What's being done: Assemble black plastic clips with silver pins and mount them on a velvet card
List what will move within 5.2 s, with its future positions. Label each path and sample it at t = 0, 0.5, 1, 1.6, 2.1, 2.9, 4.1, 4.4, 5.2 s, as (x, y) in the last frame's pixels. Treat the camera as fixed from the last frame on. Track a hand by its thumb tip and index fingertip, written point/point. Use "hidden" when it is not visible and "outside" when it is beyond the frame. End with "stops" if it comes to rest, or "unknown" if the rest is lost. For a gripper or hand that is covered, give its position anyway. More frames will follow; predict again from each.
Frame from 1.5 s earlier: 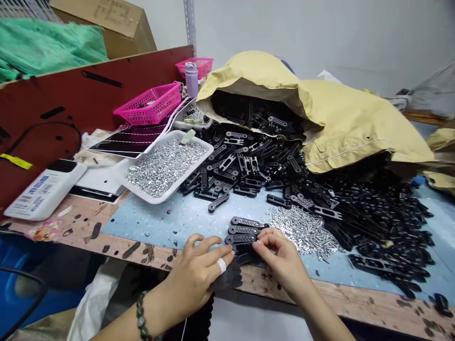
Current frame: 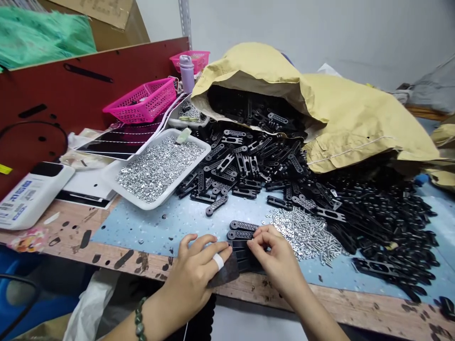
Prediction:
bunch of black plastic clips: (245, 246) (245, 246) (245, 246) (245, 246) (245, 246) (245, 246) (245, 246) (254, 246) (238, 252)
bunch of black adhesive strips: (225, 272) (224, 266) (227, 260) (233, 257) (227, 230) (231, 250) (238, 259) (241, 254) hidden
left hand: (207, 268)/(235, 250) (225, 255)/(240, 250) (217, 254)/(236, 239) (223, 249)/(242, 236) (229, 234)/(237, 214) (227, 249)/(241, 230) (241, 278)/(249, 232) (242, 270)/(250, 229) (235, 266)/(242, 224)
right hand: (251, 239)/(255, 253) (250, 244)/(253, 237) (255, 229)/(259, 245) (252, 230)/(257, 240) (244, 237)/(242, 229) (251, 222)/(248, 226) unknown

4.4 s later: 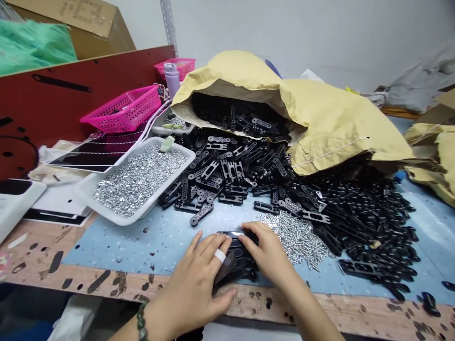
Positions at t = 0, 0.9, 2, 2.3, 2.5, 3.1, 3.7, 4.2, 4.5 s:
bunch of black plastic clips: (239, 257) (223, 265) (236, 294) (227, 281) (226, 270) (227, 261) stops
bunch of black adhesive strips: (225, 267) hidden (222, 264) (190, 251) (186, 250) (168, 248) hidden hidden hidden
left hand: (227, 284)/(234, 240) (221, 280)/(226, 234) (232, 287)/(248, 298) (203, 251)/(220, 254) (215, 266)/(210, 228) (202, 261)/(194, 225) (205, 332)/(224, 300) (201, 332)/(224, 299) (207, 335)/(227, 299)
right hand: (241, 234)/(239, 228) (235, 264)/(224, 244) (264, 285)/(250, 249) (239, 239)/(233, 238) (240, 235)/(234, 238) (253, 283)/(246, 271) (236, 281)/(237, 283) (236, 281)/(238, 283) (235, 281)/(235, 285)

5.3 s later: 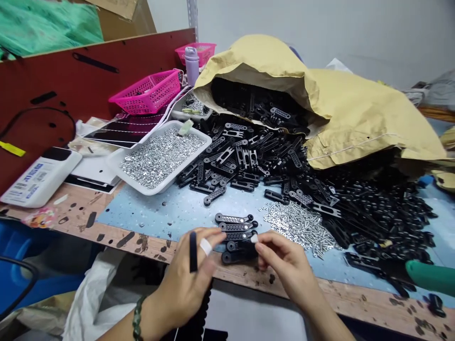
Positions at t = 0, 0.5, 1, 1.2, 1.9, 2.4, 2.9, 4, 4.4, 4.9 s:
white backing sheet with black pads: (245, 313) (245, 313) (245, 313) (245, 313) (245, 313) (245, 313) (245, 313) (244, 333) (250, 319) (247, 318)
bunch of black adhesive strips: (193, 252) (212, 274) (226, 269) hidden hidden hidden hidden hidden hidden hidden
left hand: (211, 257)/(225, 233) (221, 282)/(237, 253) (236, 287)/(240, 261) (221, 257)/(228, 236) (214, 262)/(226, 242) (215, 263)/(227, 240) (217, 303)/(229, 262) outside/(209, 339) outside/(235, 338) outside/(222, 340)
right hand: (254, 246)/(251, 251) (250, 239)/(246, 244) (239, 264)/(232, 246) (241, 248)/(241, 255) (236, 231)/(233, 238) (236, 232)/(235, 237) (229, 283)/(211, 274) outside outside/(237, 340) outside

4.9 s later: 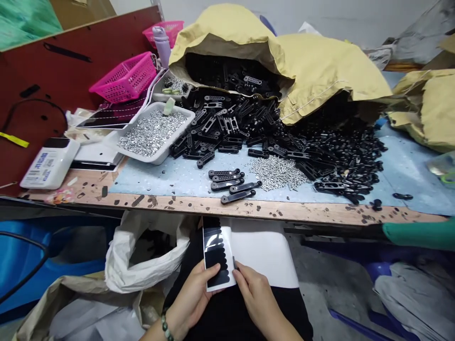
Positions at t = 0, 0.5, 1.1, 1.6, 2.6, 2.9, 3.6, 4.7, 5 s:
white backing sheet with black pads: (247, 253) (236, 242) stops
pair of black adhesive strips: (236, 269) (223, 258) (202, 198) hidden hidden hidden hidden hidden hidden
left hand: (222, 262)/(226, 255) (213, 255)/(227, 262) (203, 206)/(216, 203) (206, 193)/(216, 179) (210, 184)/(220, 179) (201, 175)/(203, 157) (204, 183)/(216, 170) (232, 205)/(228, 168) (229, 193)/(231, 164)
right hand: (234, 269)/(227, 261) (230, 261)/(237, 254) (230, 200)/(226, 199) (229, 166)/(230, 172) (221, 174)/(216, 169) (223, 162)/(223, 164) (221, 170)/(220, 173) (244, 198)/(240, 181) (240, 199)/(232, 178)

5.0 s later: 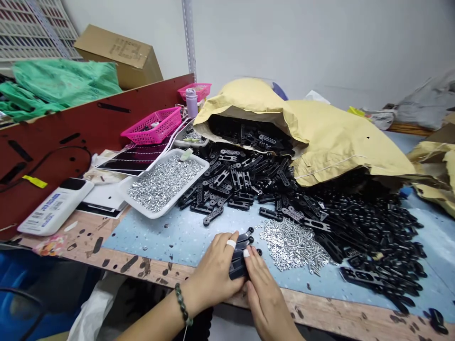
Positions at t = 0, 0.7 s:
bunch of black plastic clips: (242, 255) (191, 307)
left hand: (237, 271)/(243, 233) (184, 333)/(195, 275)
right hand: (250, 282)/(244, 254) (259, 282)/(258, 258)

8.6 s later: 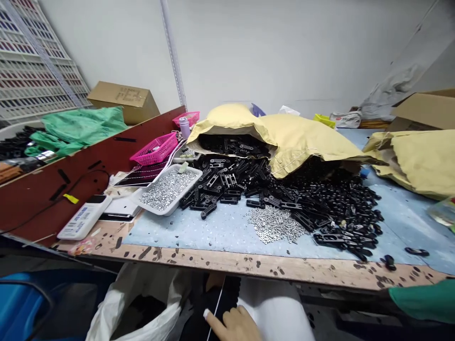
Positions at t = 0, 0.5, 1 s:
right hand: (218, 321)/(211, 312) (234, 333)/outside (196, 306)/(183, 303)

